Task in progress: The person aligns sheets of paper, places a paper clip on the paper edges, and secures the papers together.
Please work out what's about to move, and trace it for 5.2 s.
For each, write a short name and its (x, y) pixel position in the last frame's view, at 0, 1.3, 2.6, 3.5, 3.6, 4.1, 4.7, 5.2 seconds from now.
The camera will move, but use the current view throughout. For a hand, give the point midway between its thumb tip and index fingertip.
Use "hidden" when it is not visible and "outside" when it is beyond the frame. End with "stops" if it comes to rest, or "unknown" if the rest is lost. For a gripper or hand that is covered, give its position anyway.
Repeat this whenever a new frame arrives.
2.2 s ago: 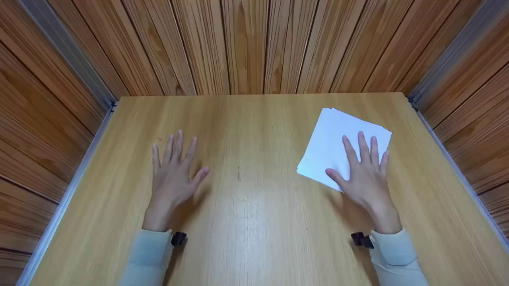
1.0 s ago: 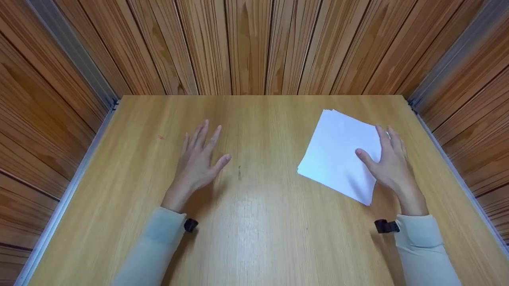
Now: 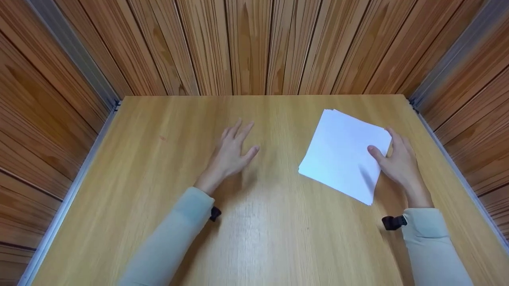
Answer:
left hand: (259, 135) (296, 146) (317, 153) (324, 158) (324, 158) (322, 161) stops
right hand: (382, 137) (385, 143) (383, 148) (379, 152) (378, 152) (375, 156) (373, 155) (371, 154)

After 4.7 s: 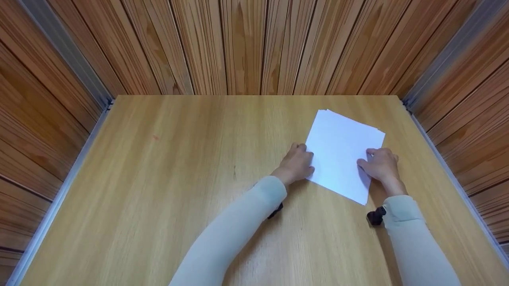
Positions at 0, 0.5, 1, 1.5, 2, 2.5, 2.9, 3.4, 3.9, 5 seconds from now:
stack of white paper sheets: (340, 154) (339, 154) (335, 153) (329, 153) (322, 152) (316, 152) (311, 151) (305, 151) (300, 151) (287, 152)
left hand: (316, 163) (314, 164) (312, 164) (307, 164) (300, 165) (295, 164) (291, 165) (285, 164) (281, 164) (267, 168)
right hand: (367, 156) (365, 155) (361, 154) (354, 152) (348, 151) (342, 150) (337, 149) (331, 149) (327, 148) (312, 147)

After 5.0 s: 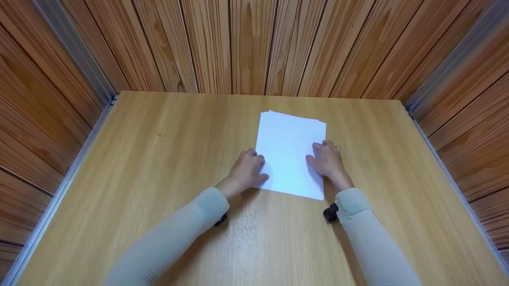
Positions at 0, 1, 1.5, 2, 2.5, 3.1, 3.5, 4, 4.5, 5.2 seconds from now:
stack of white paper sheets: (290, 153) (279, 155) (278, 155) (273, 156) (270, 157) stops
left hand: (271, 169) (260, 171) (258, 170) (253, 171) (249, 173) (248, 174) (247, 174) (246, 174) (246, 175) (243, 169)
right hand: (315, 149) (304, 150) (302, 150) (297, 150) (293, 151) (292, 151) (290, 151) (289, 151) (289, 152) (293, 147)

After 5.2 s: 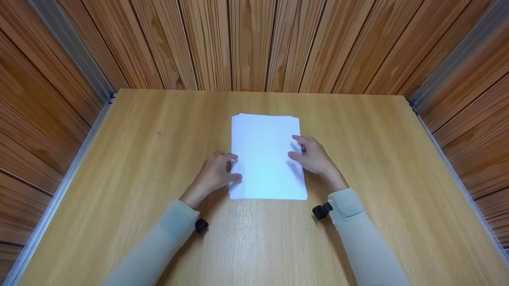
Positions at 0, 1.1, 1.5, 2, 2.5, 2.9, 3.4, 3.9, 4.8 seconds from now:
left hand: (243, 167) (237, 151) (235, 147) (236, 147) (235, 145) (237, 146) (239, 147) stops
right hand: (294, 145) (309, 144) (312, 143) (311, 143) (309, 144) (308, 144) (307, 144) stops

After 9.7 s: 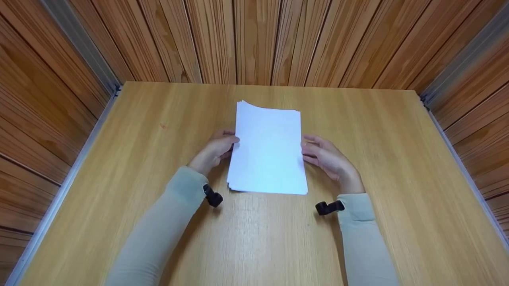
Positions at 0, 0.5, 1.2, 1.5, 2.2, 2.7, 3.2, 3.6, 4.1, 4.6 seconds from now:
stack of white paper sheets: (268, 149) (268, 149) (268, 149) (268, 148) (268, 148) (268, 146) (267, 144) (269, 142) (271, 141) (271, 138)

